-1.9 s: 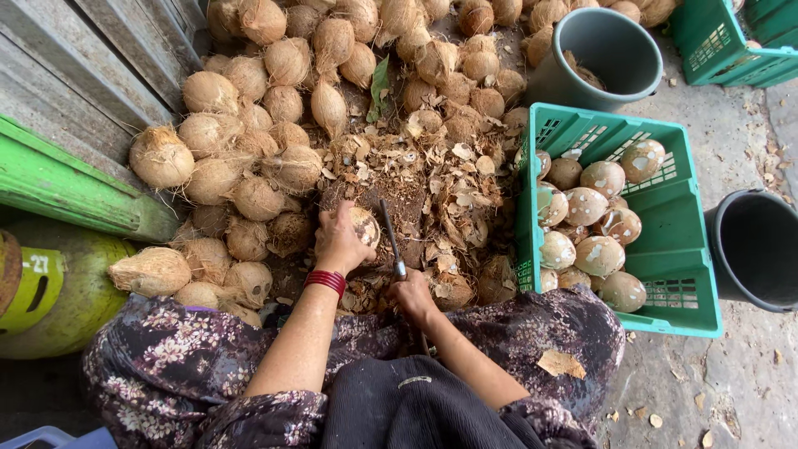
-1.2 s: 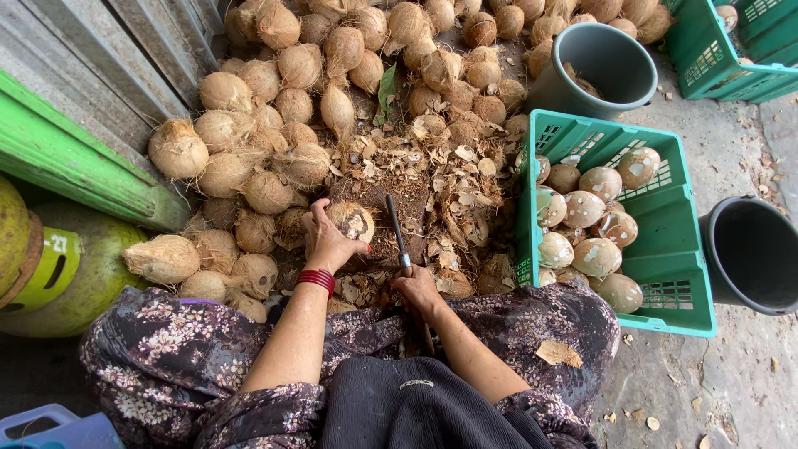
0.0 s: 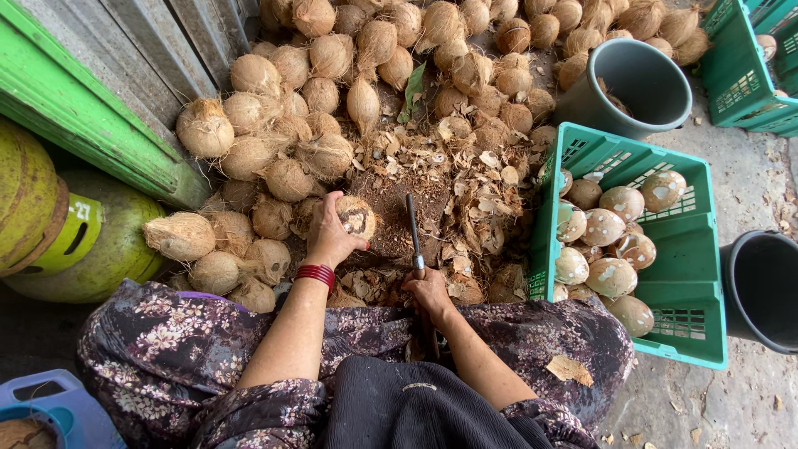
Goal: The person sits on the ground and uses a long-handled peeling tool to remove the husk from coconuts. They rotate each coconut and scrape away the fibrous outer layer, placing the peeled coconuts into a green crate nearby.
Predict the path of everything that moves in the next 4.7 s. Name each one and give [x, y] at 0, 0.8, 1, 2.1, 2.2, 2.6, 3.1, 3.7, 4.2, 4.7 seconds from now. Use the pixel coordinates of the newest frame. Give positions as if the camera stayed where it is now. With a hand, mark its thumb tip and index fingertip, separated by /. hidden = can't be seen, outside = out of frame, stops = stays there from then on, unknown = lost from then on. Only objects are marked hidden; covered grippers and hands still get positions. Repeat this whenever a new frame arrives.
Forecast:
long-handled peeling tool: [418, 262] [402, 259] [405, 251] [400, 250] [399, 248] [395, 248] [392, 252] [430, 235] stops
right hand: [407, 287]/[406, 286] [392, 284]/[395, 285] [389, 276]/[391, 275] [405, 276]/[410, 270] [404, 276]/[410, 269] [403, 274]/[408, 266] [403, 283]/[403, 265] [411, 255]/[417, 263] [417, 258]/[414, 258] [417, 260]/[415, 259]

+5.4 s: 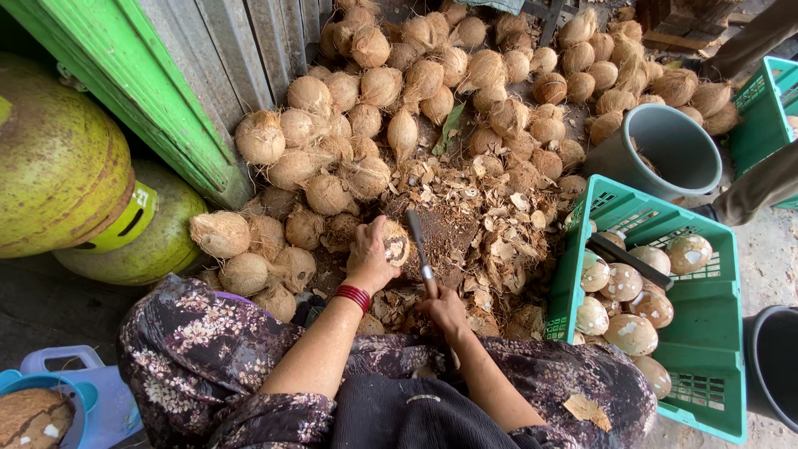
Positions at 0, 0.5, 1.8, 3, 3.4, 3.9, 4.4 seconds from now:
long-handled peeling tool: [426, 272] [427, 272] [481, 232] hidden hidden hidden hidden
long-handled peeling tool with dark blade: hidden hidden [524, 176] [547, 177] [531, 173] [456, 260] [444, 261]
left hand: [397, 276]/[382, 218] [400, 270]/[383, 214] [408, 244]/[381, 210] [408, 236]/[401, 229] [403, 244]/[395, 234] [403, 272]/[392, 212] [396, 275]/[387, 225]
right hand: [421, 307]/[422, 304] [421, 308]/[431, 303] [460, 264]/[465, 262] [537, 160]/[554, 169] [523, 163]/[534, 167] [454, 289]/[455, 272] [425, 287]/[427, 283]

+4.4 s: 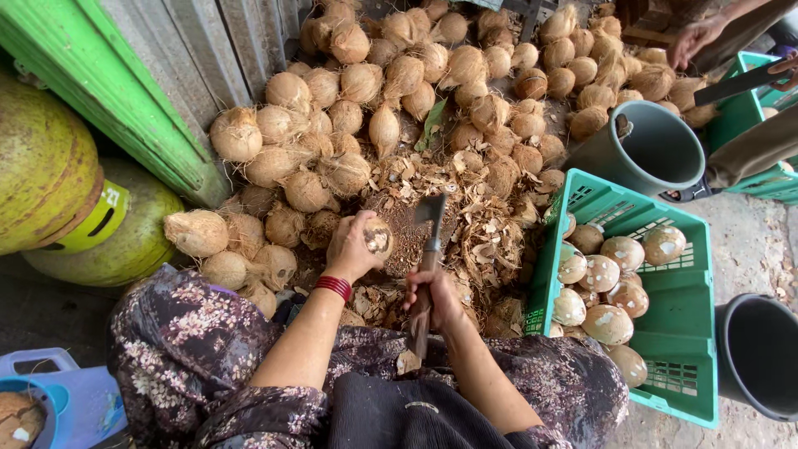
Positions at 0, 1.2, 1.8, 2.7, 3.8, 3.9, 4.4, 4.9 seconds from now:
long-handled peeling tool with dark blade: [430, 253] [411, 267] [419, 264] [408, 268] [419, 277] [407, 275] stops
right hand: [412, 279]/[414, 275] [392, 303]/[399, 297] [405, 298]/[407, 292] [391, 304]/[393, 298] [402, 296]/[411, 295] [389, 308]/[394, 300] [393, 313]/[394, 311] [391, 315]/[395, 308]

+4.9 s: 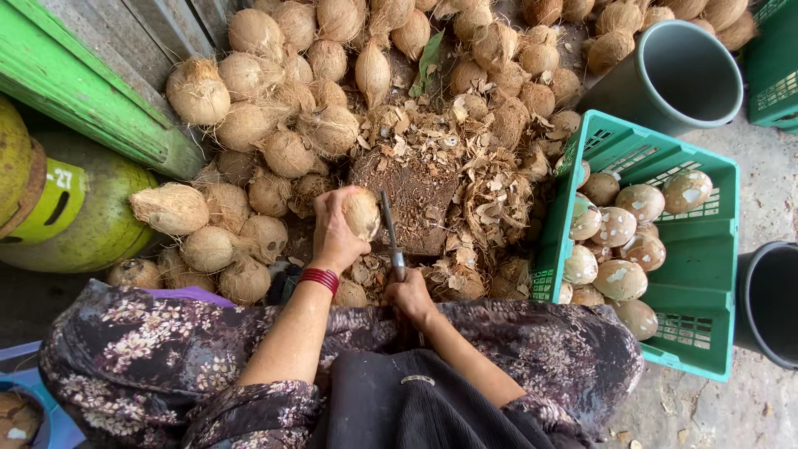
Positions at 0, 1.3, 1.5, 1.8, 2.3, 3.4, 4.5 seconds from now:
partly husked coconut: [358, 213] [358, 210] [358, 210] [354, 208] [354, 208] [383, 207] [375, 209]
long-handled peeling tool with dark blade: [398, 259] [397, 242] [394, 247] [397, 244] [413, 264] [439, 224] [487, 218]
left hand: [368, 247]/[352, 191] [364, 240]/[360, 186] [364, 241]/[360, 189] [361, 241]/[356, 186] [361, 239]/[349, 183] [390, 237]/[378, 179] [425, 259]/[425, 260]
right hand: [385, 292]/[389, 285] [384, 271]/[389, 267] [384, 270]/[390, 268] [381, 281]/[387, 270] [391, 292]/[385, 279] [424, 244]/[412, 244] [460, 208]/[456, 206]

